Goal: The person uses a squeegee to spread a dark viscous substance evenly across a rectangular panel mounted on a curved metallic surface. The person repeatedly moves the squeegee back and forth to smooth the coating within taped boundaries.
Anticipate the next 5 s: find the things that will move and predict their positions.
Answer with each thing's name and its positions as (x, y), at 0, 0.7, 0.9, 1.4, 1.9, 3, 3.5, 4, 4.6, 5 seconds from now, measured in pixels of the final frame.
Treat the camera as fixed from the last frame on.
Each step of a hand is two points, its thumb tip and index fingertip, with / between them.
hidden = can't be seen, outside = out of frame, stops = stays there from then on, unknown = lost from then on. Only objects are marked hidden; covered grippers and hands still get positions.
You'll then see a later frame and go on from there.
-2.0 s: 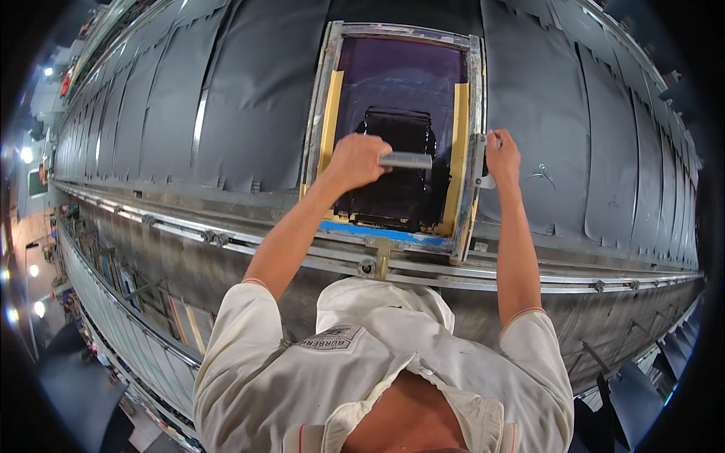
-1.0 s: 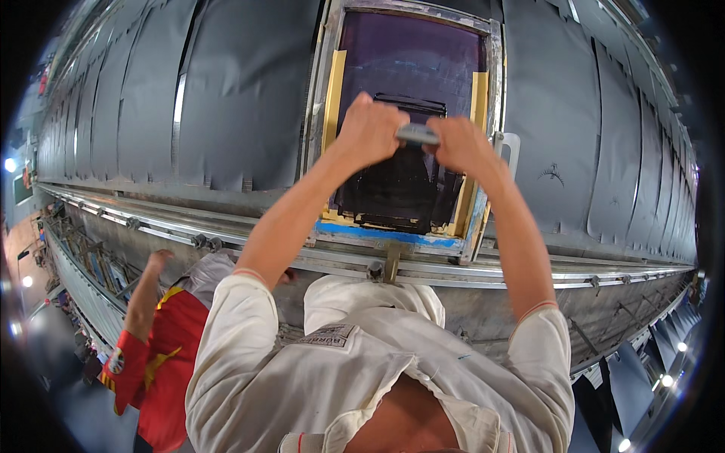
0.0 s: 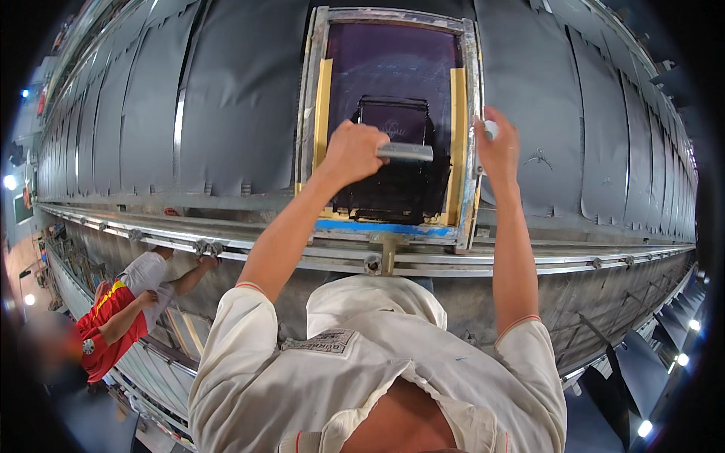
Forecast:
metal-handled squeegee with blue blade: (398, 152) (380, 210) (375, 192) (425, 194) (428, 130) (478, 147) (468, 150) (471, 225) (406, 191) (416, 135)
metal screen-printing frame with purple mesh: (393, 125) (386, 127) (382, 115) (472, 147) (520, 174) (520, 174) (520, 174) (515, 181) (428, 151) (445, 158)
left hand: (384, 157)/(380, 150) (361, 219)/(375, 205) (352, 210)/(370, 191) (416, 200)/(415, 193) (425, 139)/(419, 129) (467, 157)/(464, 152) (456, 156)/(456, 146) (447, 233)/(469, 219) (392, 197)/(397, 186) (401, 147)/(397, 133)
right hand: (469, 124)/(481, 114) (498, 109)/(498, 116) (481, 116)/(480, 119) (505, 130)/(504, 134) (439, 145)/(445, 134) (485, 162)/(487, 156) (526, 154)/(530, 156) (540, 142)/(538, 151) (490, 123)/(490, 131) (440, 137)/(450, 130)

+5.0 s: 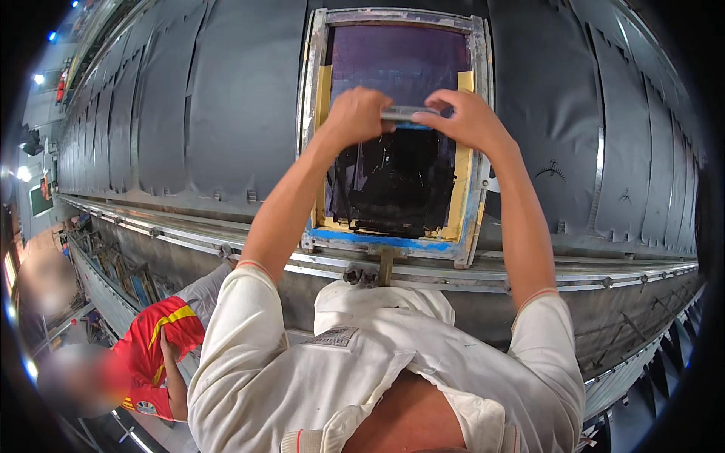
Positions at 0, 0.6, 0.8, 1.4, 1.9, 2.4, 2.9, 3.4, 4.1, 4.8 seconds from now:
metal-handled squeegee with blue blade: (403, 114) (414, 167) (418, 109) (414, 170) (406, 163) (371, 186) (385, 156) (392, 125) (403, 111) (390, 103)
metal screen-printing frame with purple mesh: (397, 134) (397, 134) (397, 134) (397, 134) (402, 131) (365, 117) (373, 121) (375, 129) (375, 129) (383, 113)
left hand: (390, 127)/(385, 114) (395, 171)/(397, 162) (403, 122)/(398, 111) (398, 172)/(397, 165) (381, 172)/(402, 158) (352, 199)/(366, 184) (364, 157)/(374, 151) (381, 140)/(377, 125) (392, 128)/(385, 117) (376, 114)/(383, 104)
right hand: (425, 115)/(440, 109) (428, 178)/(432, 170) (431, 125)/(435, 118) (433, 171)/(441, 147) (512, 115)/(511, 125) (475, 99)/(475, 107) (479, 106)/(484, 109) (403, 139)/(407, 130) (415, 128)/(418, 121) (487, 106)/(490, 112)

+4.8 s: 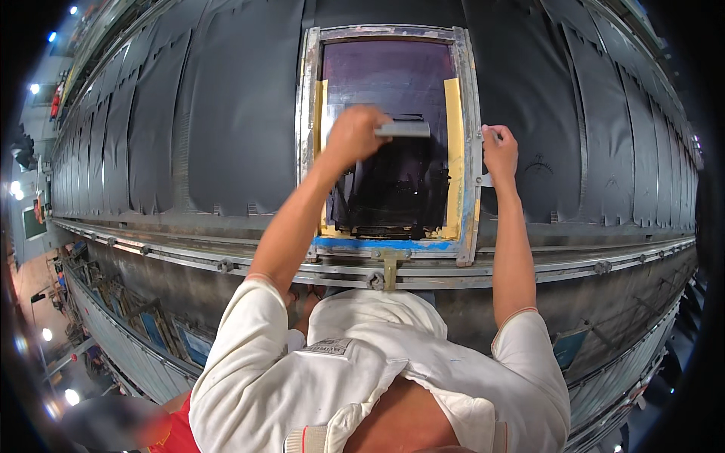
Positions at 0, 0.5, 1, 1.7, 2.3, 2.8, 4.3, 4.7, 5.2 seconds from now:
metal-handled squeegee with blue blade: (397, 129) (376, 204) (378, 175) (384, 196) (387, 161) (382, 117) (413, 126) (406, 190) (410, 119)
left hand: (382, 140)/(389, 130) (359, 213)/(369, 198) (371, 182)/(373, 171) (365, 195)/(370, 184) (368, 167)/(371, 156) (369, 131)/(371, 119) (401, 137)/(399, 127) (392, 196)/(393, 187) (400, 127)/(397, 120)
right hand: (485, 131)/(487, 136) (471, 132)/(471, 135) (468, 126)/(472, 128) (402, 199)/(399, 190) (400, 167)/(400, 160) (470, 134)/(476, 138) (421, 138)/(429, 127) (418, 199)/(418, 186) (421, 129)/(420, 120)

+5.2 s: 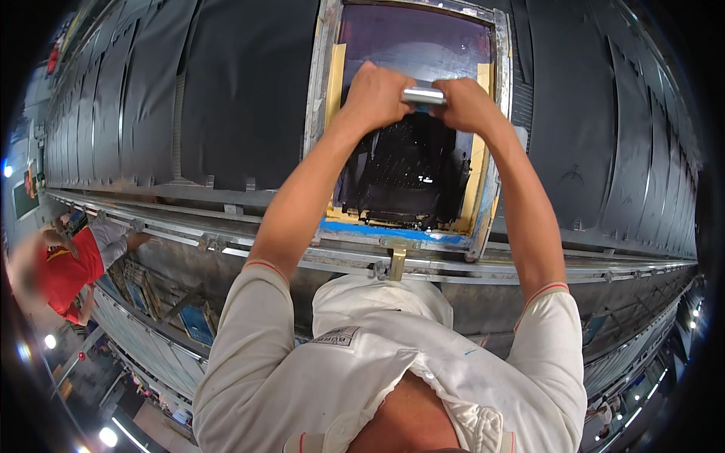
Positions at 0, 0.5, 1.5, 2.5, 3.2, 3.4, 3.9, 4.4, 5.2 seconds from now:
metal-handled squeegee with blue blade: (423, 97) (425, 142) (375, 199) (450, 222) (456, 215) (458, 152) (456, 233) (389, 208) (404, 96)
metal screen-printing frame with purple mesh: (410, 119) (410, 119) (390, 123) (511, 208) (511, 208) (511, 208) (519, 214) (418, 156) (407, 152)
left hand: (409, 107)/(406, 97) (407, 149)/(410, 139) (355, 202)/(367, 191) (432, 224)/(433, 220) (440, 218)/(437, 214) (442, 160)/(438, 153) (426, 240)/(453, 228) (365, 219)/(380, 203) (388, 114)/(382, 100)
right hand: (435, 112)/(436, 99) (527, 146)/(536, 142) (500, 119)/(499, 122) (461, 231)/(468, 222) (463, 223)/(469, 202) (551, 154)/(563, 145) (574, 147)/(571, 149) (507, 96)/(504, 97) (423, 116)/(433, 97)

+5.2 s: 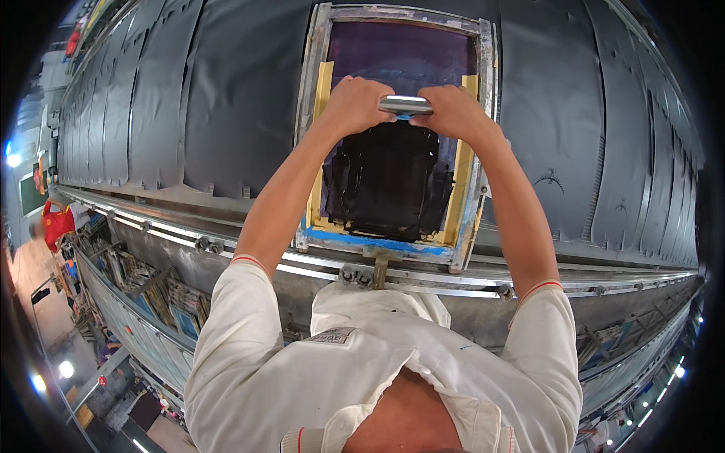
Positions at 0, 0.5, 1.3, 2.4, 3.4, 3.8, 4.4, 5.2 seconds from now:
metal-handled squeegee with blue blade: (403, 105) (416, 143) (409, 165) (371, 185) (387, 191) (321, 181) (389, 163) (409, 78)
metal screen-printing frame with purple mesh: (397, 133) (397, 133) (397, 133) (371, 147) (390, 146) (403, 146) (394, 125) (395, 110)
left hand: (392, 118)/(387, 109) (400, 150)/(397, 142) (396, 171)/(396, 163) (354, 190)/(361, 180) (374, 193)/(372, 187) (334, 195)/(317, 200) (384, 168)/(378, 159) (397, 86)/(392, 78)
right hand: (417, 120)/(425, 106) (428, 155)/(434, 146) (466, 126)/(474, 112) (483, 117)/(481, 118) (486, 115)/(488, 114) (490, 122)/(492, 119) (494, 113)/(492, 114) (415, 90)/(424, 83)

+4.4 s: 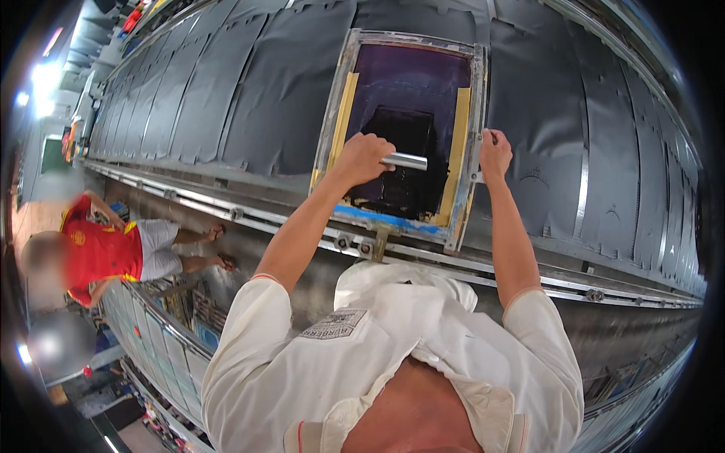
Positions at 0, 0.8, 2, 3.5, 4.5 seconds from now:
metal-handled squeegee with blue blade: (397, 160) (418, 97) (405, 169) (472, 211) (467, 157)
metal screen-printing frame with purple mesh: (404, 136) (406, 125) (406, 125) (481, 167) (462, 121)
left hand: (392, 163)/(388, 155) (408, 103)/(405, 96) (392, 169)/(392, 163) (464, 215)/(469, 206) (454, 158)/(454, 151)
right hand: (487, 128)/(487, 131) (422, 106)/(430, 102) (410, 175)/(414, 161) (543, 167)/(541, 169) (474, 165)/(476, 159)

